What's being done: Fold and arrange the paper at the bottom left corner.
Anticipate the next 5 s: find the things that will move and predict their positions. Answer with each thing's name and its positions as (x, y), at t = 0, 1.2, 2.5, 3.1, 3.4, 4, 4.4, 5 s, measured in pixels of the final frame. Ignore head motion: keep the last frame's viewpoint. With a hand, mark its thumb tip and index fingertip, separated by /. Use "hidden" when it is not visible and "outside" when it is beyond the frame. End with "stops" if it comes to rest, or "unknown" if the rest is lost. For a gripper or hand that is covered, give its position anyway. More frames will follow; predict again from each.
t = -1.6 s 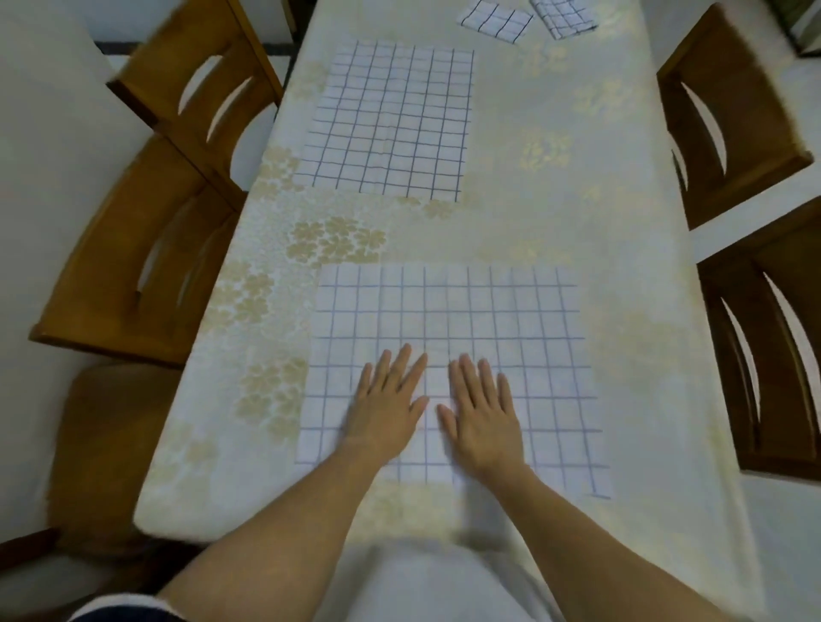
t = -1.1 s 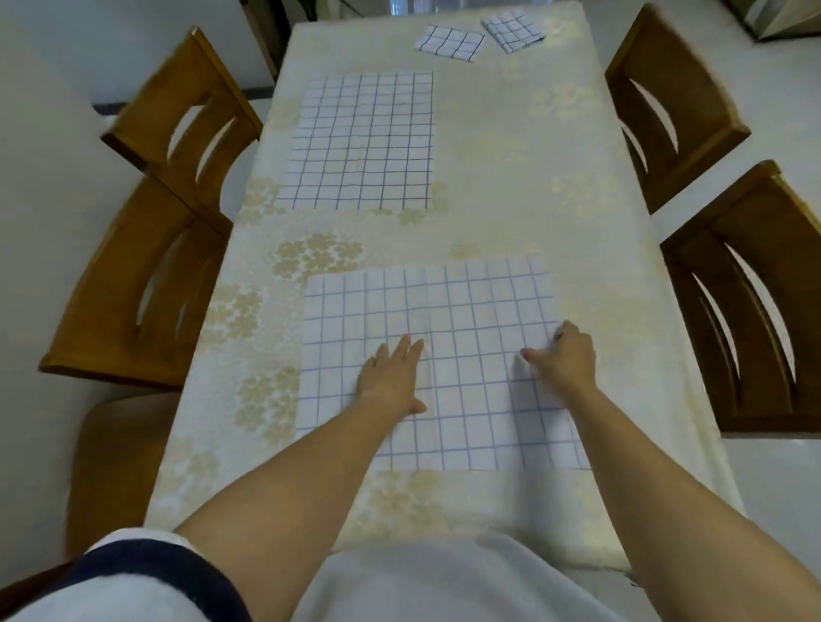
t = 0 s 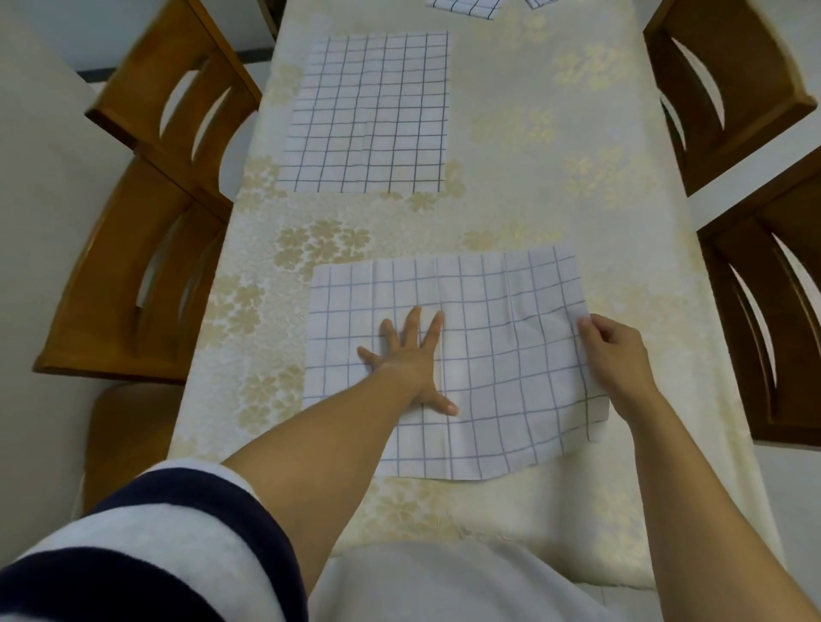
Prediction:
white grid-patterned sheet: (455, 364) (388, 368) (372, 369) (372, 372) (375, 373) (373, 381) (387, 393) (395, 371)
left hand: (454, 417)/(437, 317) (366, 348)/(345, 308) (370, 370)/(378, 326) (417, 331)/(439, 311) (421, 369)/(450, 353) (412, 348)/(421, 355) (376, 294)/(375, 296) (332, 292)/(349, 261)
right hand: (582, 316)/(564, 337) (363, 351)/(368, 334) (426, 370)/(438, 341) (425, 420)/(434, 393) (425, 391)/(453, 387) (420, 388)/(433, 413) (474, 374)/(491, 402) (467, 304)/(494, 285)

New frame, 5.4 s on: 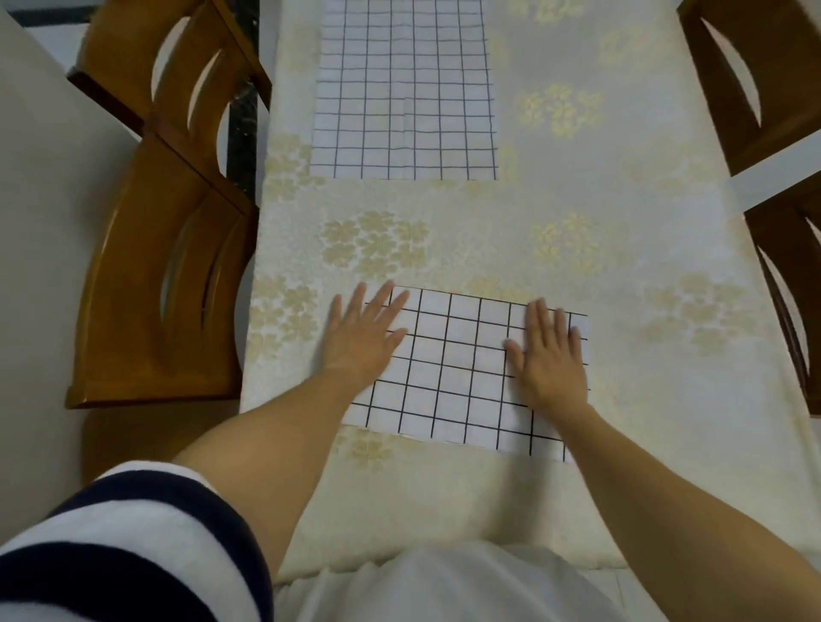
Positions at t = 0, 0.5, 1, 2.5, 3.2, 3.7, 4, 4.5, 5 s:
white grid-patterned sheet: (468, 369) (470, 369) (471, 370) (464, 369) (391, 356) (385, 361) (399, 363) stops
left hand: (400, 325)/(398, 286) (407, 348)/(404, 308) (456, 376)/(463, 307) (460, 417)/(473, 305) (351, 317)/(344, 274) (354, 324)/(347, 276) (356, 327)/(356, 285) (354, 324)/(353, 284) (368, 387)/(364, 341)
right hand: (510, 341)/(534, 307) (494, 377)/(520, 338) (576, 361)/(586, 361) (541, 346)/(535, 346) (372, 338)/(393, 286) (360, 328)/(387, 280) (405, 342)/(431, 300) (403, 351)/(432, 299) (426, 337)/(442, 301)

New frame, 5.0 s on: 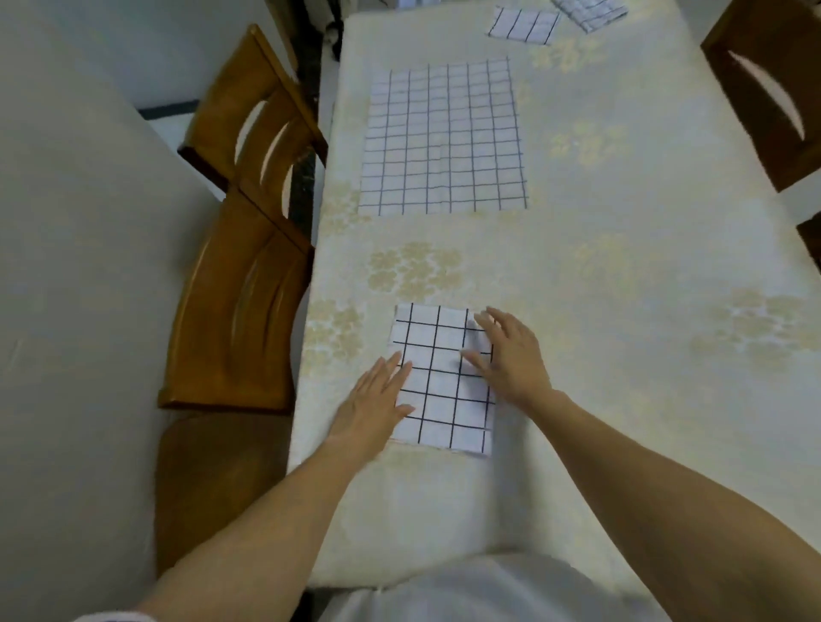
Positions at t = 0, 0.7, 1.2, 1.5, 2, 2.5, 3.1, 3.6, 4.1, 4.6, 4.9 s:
white grid-patterned sheet: (443, 377) (442, 377) (444, 376) (442, 377) (466, 402) (524, 444) (512, 437) stops
left hand: (409, 399)/(405, 356) (478, 445)/(488, 401) (478, 409)/(471, 363) (475, 430)/(444, 376) (486, 407)/(508, 383) (467, 383)/(455, 394) (501, 465)/(490, 382) (492, 468)/(474, 377) (457, 470)/(427, 376) (455, 485)/(438, 391) (456, 486)/(435, 390)
right hand: (463, 352)/(478, 319) (500, 345)/(498, 312) (494, 362)/(500, 324) (493, 385)/(515, 382) (511, 412)/(510, 422) (560, 379)/(567, 390) (491, 431)/(500, 388) (504, 404)/(514, 363) (529, 407)/(548, 366) (514, 412)/(533, 370) (513, 413)/(532, 371)

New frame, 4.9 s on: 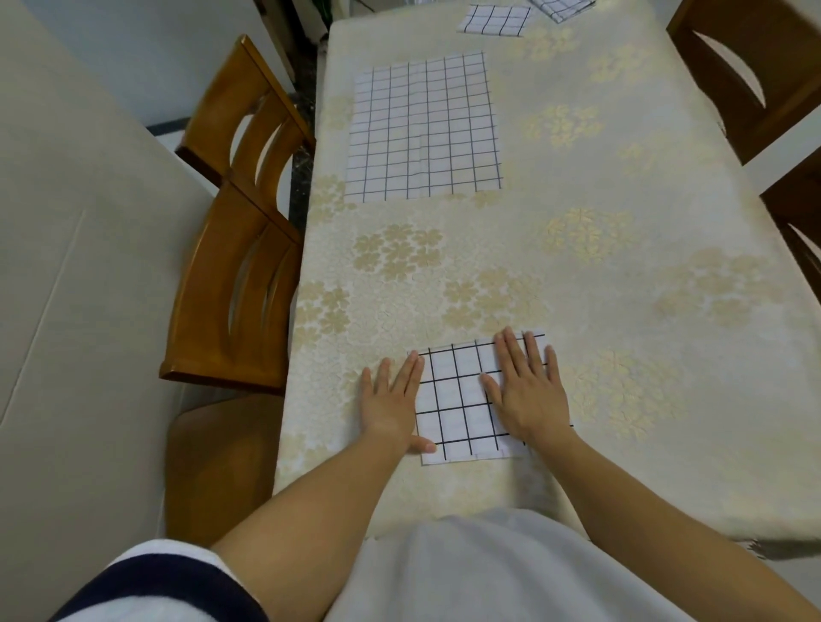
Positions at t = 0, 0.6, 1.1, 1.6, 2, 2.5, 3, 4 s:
white grid-patterned sheet: (488, 398) (485, 397) (492, 400) (491, 400) (478, 398) (469, 397) (457, 400) (446, 402)
left hand: (436, 444)/(414, 356) (431, 443)/(417, 371) (471, 433)/(464, 346) (478, 459)/(467, 347) (477, 454)/(470, 344) (484, 448)/(471, 342) (474, 425)/(463, 341) (459, 389)/(468, 356)
right hand: (486, 373)/(504, 334) (486, 375)/(502, 336) (513, 354)/(539, 343) (535, 392)/(551, 410) (511, 384)/(505, 385) (495, 388)/(481, 356) (472, 389)/(475, 338) (477, 387)/(490, 407)

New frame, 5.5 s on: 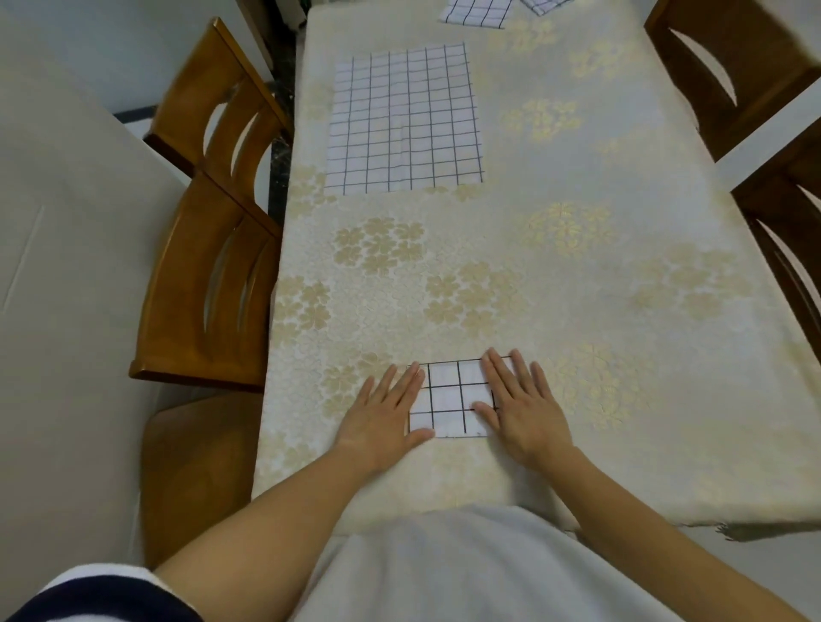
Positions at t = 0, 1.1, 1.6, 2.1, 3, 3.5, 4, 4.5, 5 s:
white grid-patterned sheet: (462, 398) (461, 398) (465, 399) (468, 399) (463, 407) (452, 430) (454, 494) (564, 537) outside
left hand: (433, 426)/(418, 368) (424, 412)/(413, 365) (427, 425)/(416, 374) (431, 411)/(441, 366) (425, 392)/(412, 344) (424, 419)/(425, 364) (427, 441)/(433, 442) (531, 472)/(529, 430) outside
right hand: (477, 401)/(490, 357) (489, 391)/(499, 354) (473, 400)/(482, 361) (454, 382)/(454, 341) (470, 371)/(476, 363) (469, 414)/(471, 409) (494, 475)/(495, 477) (635, 509)/(632, 505) outside

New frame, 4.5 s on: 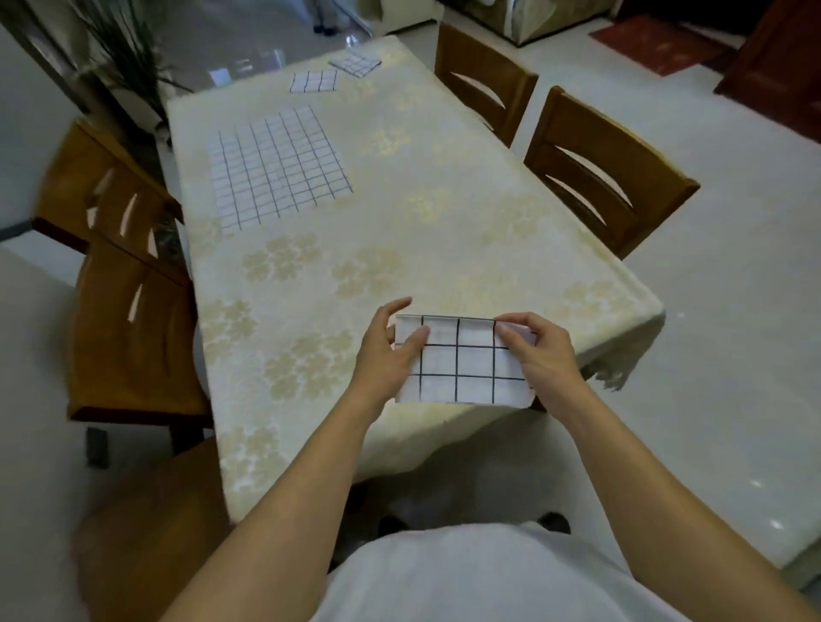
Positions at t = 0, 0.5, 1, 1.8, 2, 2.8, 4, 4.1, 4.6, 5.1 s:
white grid-patterned sheet: (463, 360) (663, 334) outside outside outside (738, 11) outside outside outside outside
left hand: (427, 323)/(417, 300) (636, 306)/(630, 306) outside outside outside (718, 6)/(717, 9) outside outside outside outside
right hand: (497, 324)/(494, 322) (700, 322)/(691, 320) outside outside outside (756, 15)/(750, 15) outside outside outside outside

